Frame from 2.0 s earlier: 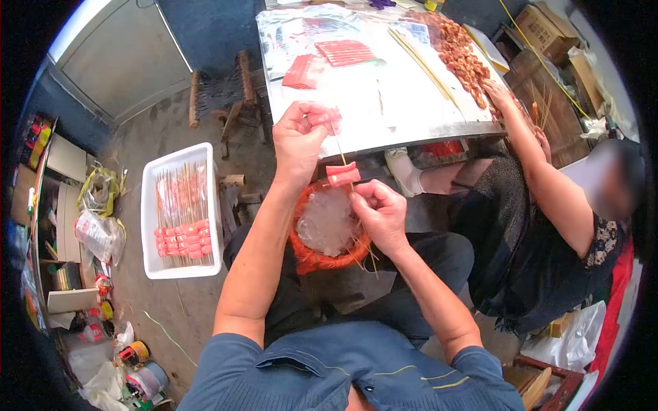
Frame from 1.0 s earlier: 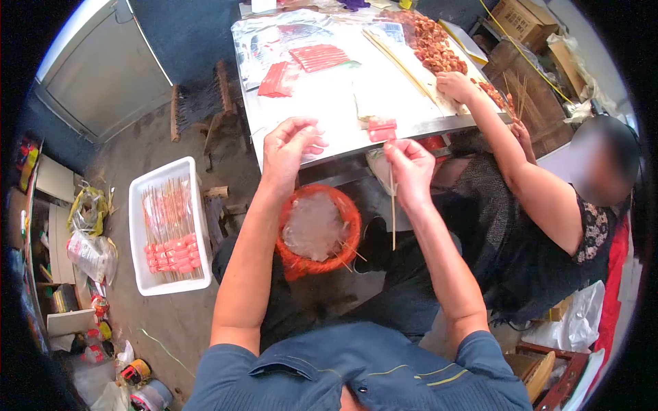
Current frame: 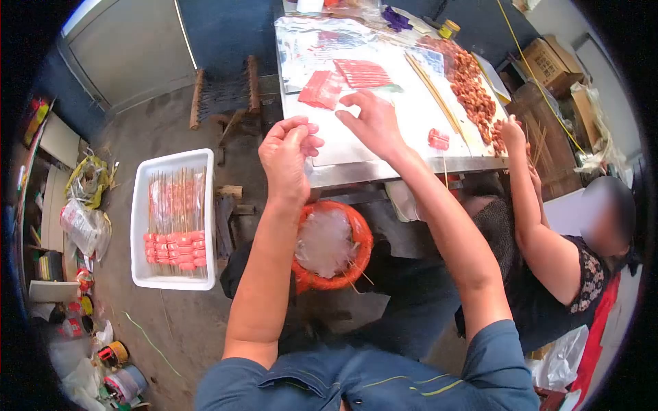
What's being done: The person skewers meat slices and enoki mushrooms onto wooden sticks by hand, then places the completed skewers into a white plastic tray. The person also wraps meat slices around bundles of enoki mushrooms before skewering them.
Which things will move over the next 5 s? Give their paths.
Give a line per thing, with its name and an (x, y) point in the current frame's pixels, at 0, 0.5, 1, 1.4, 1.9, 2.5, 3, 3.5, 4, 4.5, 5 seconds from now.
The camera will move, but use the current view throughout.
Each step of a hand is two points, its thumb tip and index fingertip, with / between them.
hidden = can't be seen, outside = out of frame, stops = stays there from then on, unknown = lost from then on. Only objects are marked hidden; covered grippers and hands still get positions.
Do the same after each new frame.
thin pink meat slice: (333, 90) (329, 86) (332, 82) (342, 134) (346, 141) stops
small bundle of enoki mushrooms: hidden hidden hidden hidden hidden hidden hidden (417, 152) (405, 159) (395, 181) (388, 217)
left hand: (302, 126)/(305, 119) (296, 124)/(299, 116) (302, 126)/(305, 118) (298, 126)/(301, 117) (355, 139)/(361, 132) (406, 168)/(415, 150) (401, 166)/(411, 152) (413, 161)/(417, 150) (406, 161)/(403, 167) (396, 160)/(393, 170) (396, 205)/(400, 194)
right hand: (341, 113)/(345, 102) (332, 101)/(334, 97) (339, 92)/(341, 95) (354, 160)/(357, 157) (424, 131)/(425, 134) (412, 121)/(418, 123) (423, 121)/(428, 124) (445, 131)/(448, 137) (416, 152)/(413, 149) (401, 178)/(402, 173) (414, 220)/(414, 217)

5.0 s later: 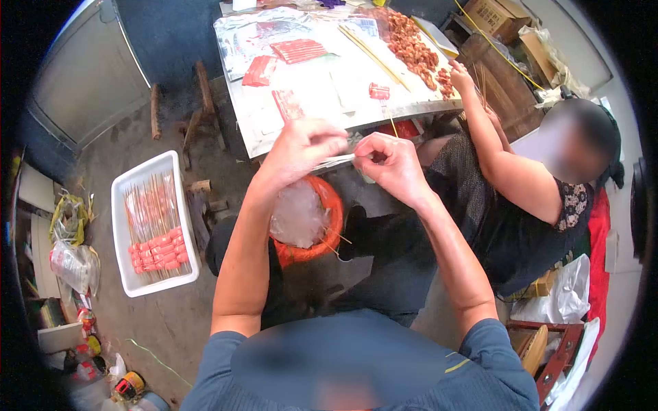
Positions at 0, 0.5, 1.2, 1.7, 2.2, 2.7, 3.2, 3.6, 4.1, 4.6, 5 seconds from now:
small bundle of enoki mushrooms: (337, 160) (330, 175) (340, 167) (346, 146) (352, 160) (350, 150) (348, 138) (350, 144) (340, 148) (353, 142) (352, 138)
left hand: (340, 145)/(342, 136) (341, 172)/(345, 170) (341, 169)/(338, 170) (349, 151)/(349, 148) (348, 156)/(340, 156) (344, 147)/(346, 141) (351, 144)/(351, 143) (349, 142)/(355, 141) (341, 134)/(344, 135) (342, 138)/(345, 138) (336, 132)/(340, 133)
right hand: (363, 158)/(362, 155) (350, 169)/(352, 167) (351, 166)/(354, 165) (356, 152)/(358, 150) (351, 159)/(353, 140) (357, 157)/(360, 155) (356, 138)/(356, 139) (354, 142)/(354, 138) (350, 148)/(348, 142) (354, 150)/(351, 144) (353, 144)/(352, 134)

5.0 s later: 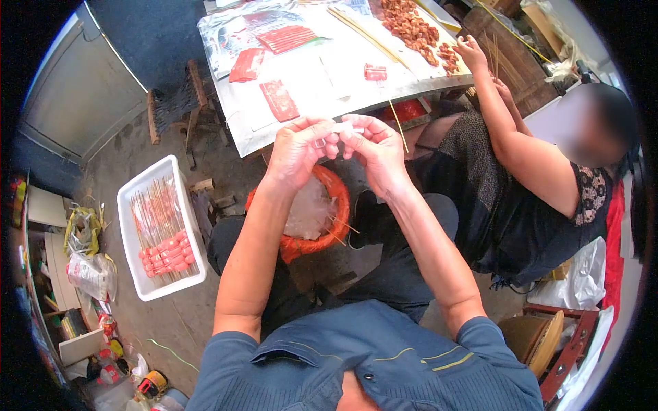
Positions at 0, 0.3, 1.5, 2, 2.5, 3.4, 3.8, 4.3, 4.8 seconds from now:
small bundle of enoki mushrooms: (343, 127) (341, 134) (326, 144) (296, 124) (286, 110) hidden hidden hidden hidden
left hand: (325, 122)/(330, 122) (335, 129)/(337, 130) (331, 150)/(335, 145) (296, 121)/(297, 117) (282, 111)/(282, 101) (287, 129)/(280, 124) (285, 130)/(281, 124) (278, 120)/(273, 119) (278, 122)/(276, 114)
right hand: (344, 134)/(343, 123) (349, 134)/(350, 130) (335, 151)/(337, 151) (306, 123)/(308, 122) (295, 109)/(295, 107) (294, 132)/(295, 128) (294, 126)/(295, 121) (290, 125)/(285, 116) (287, 118)/(284, 111)

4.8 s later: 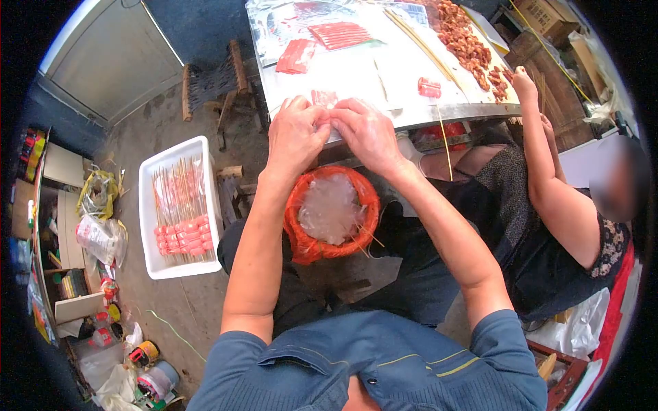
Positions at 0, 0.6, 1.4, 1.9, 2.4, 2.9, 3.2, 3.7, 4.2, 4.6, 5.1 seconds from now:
wooden skewer with meat rolls: (432, 96) (432, 96) (432, 96) (432, 96) (432, 96) (432, 96) (432, 96) (432, 96) (434, 97) (380, 154) (355, 167)
rolled meat slice with enoki: (429, 84) (429, 84) (429, 84) (429, 84) (429, 84) (429, 84) (429, 84) (429, 84) (430, 84) (374, 139) (348, 152)
thin pink meat slice: (325, 108) (325, 100) (322, 115) (323, 122) (325, 109) (329, 120) (338, 121) (351, 115) (336, 99) (329, 100) (318, 98)
left hand: (325, 124)/(325, 116) (326, 113)/(324, 106) (324, 127)/(325, 118) (322, 126)/(321, 122) (318, 108)/(314, 106) (288, 95)/(281, 69) (346, 133)/(346, 110) (351, 123)/(352, 110) (342, 102)/(341, 95) (334, 101)/(327, 96) (320, 100)/(311, 94)
right hand: (336, 122)/(333, 114) (335, 112)/(332, 104) (335, 126)/(330, 118) (337, 126)/(334, 123) (332, 114)/(331, 108) (341, 122)/(340, 116) (351, 122)/(346, 114) (416, 103)/(420, 100) (432, 100)/(433, 105) (389, 171)/(390, 170) (363, 185)/(363, 184)

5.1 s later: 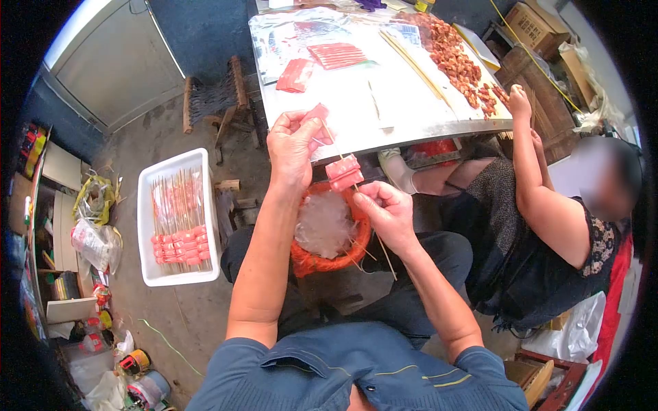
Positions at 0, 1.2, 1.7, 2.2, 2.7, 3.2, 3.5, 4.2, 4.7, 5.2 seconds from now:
wooden skewer with meat rolls: (349, 181) (390, 156) (433, 119) stops
rolled meat slice with enoki: (342, 166) (387, 142) (430, 110) stops
thin pink meat slice: (316, 116) (384, 130) (428, 103) stops
thin pink meat slice: hidden hidden hidden (297, 74) (295, 73) (305, 56) (312, 120) (320, 122) stops
large cluster of enoki mushrooms: (382, 103) (382, 103) (382, 103) (382, 103) (382, 103) (382, 103) (382, 103) (382, 103) (384, 100) (397, 109)
left hand: (318, 118)/(309, 112) (355, 129)/(362, 124) (333, 124)/(338, 119) (310, 117)/(314, 110) (302, 118)/(308, 113) (290, 116)/(295, 110) (265, 115)/(266, 105) (341, 136)/(340, 119) (370, 123)/(364, 111) (372, 108)/(387, 105)
right hand: (357, 197)/(357, 197) (396, 167)/(395, 172) (436, 120)/(436, 124) (372, 99)/(372, 97) (301, 87)/(304, 83) (315, 60)/(318, 57) (328, 145)/(329, 140) (404, 107)/(407, 107) (381, 112)/(398, 107) (429, 127)/(404, 122)

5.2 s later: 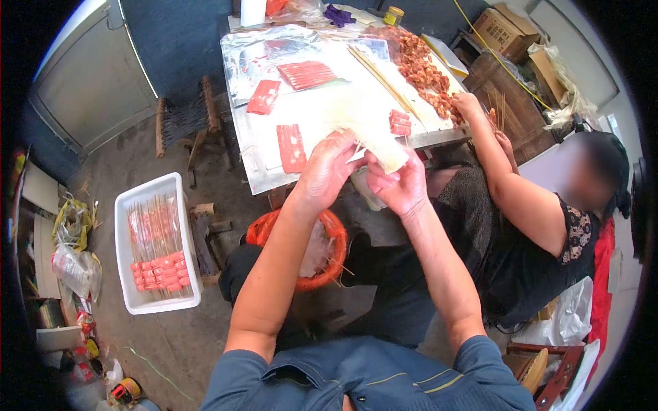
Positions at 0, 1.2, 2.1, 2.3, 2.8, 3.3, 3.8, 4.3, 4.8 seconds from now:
large cluster of enoki mushrooms: (367, 128) (357, 176) (362, 179) (361, 180) (341, 177) (347, 169) (382, 94) (390, 95) (390, 95)
small bundle of enoki mushrooms: hidden hidden (376, 193) (375, 191) (397, 188) (415, 216) (383, 247) (369, 229) (338, 240)
left hand: (342, 128)/(357, 124) (351, 191)/(357, 165) (364, 196)/(366, 172) (368, 200)/(369, 175) (348, 171)/(351, 164) (357, 162)/(358, 152) (382, 75)/(375, 65) (386, 249)/(382, 243) (350, 240)/(347, 241)
right hand: (399, 143)/(374, 141) (371, 188)/(374, 189) (364, 202)/(370, 203) (365, 203)/(370, 205) (378, 195)/(382, 199) (398, 224)/(395, 223) (373, 261)/(372, 263) (366, 254)/(368, 253) (361, 265)/(361, 256)

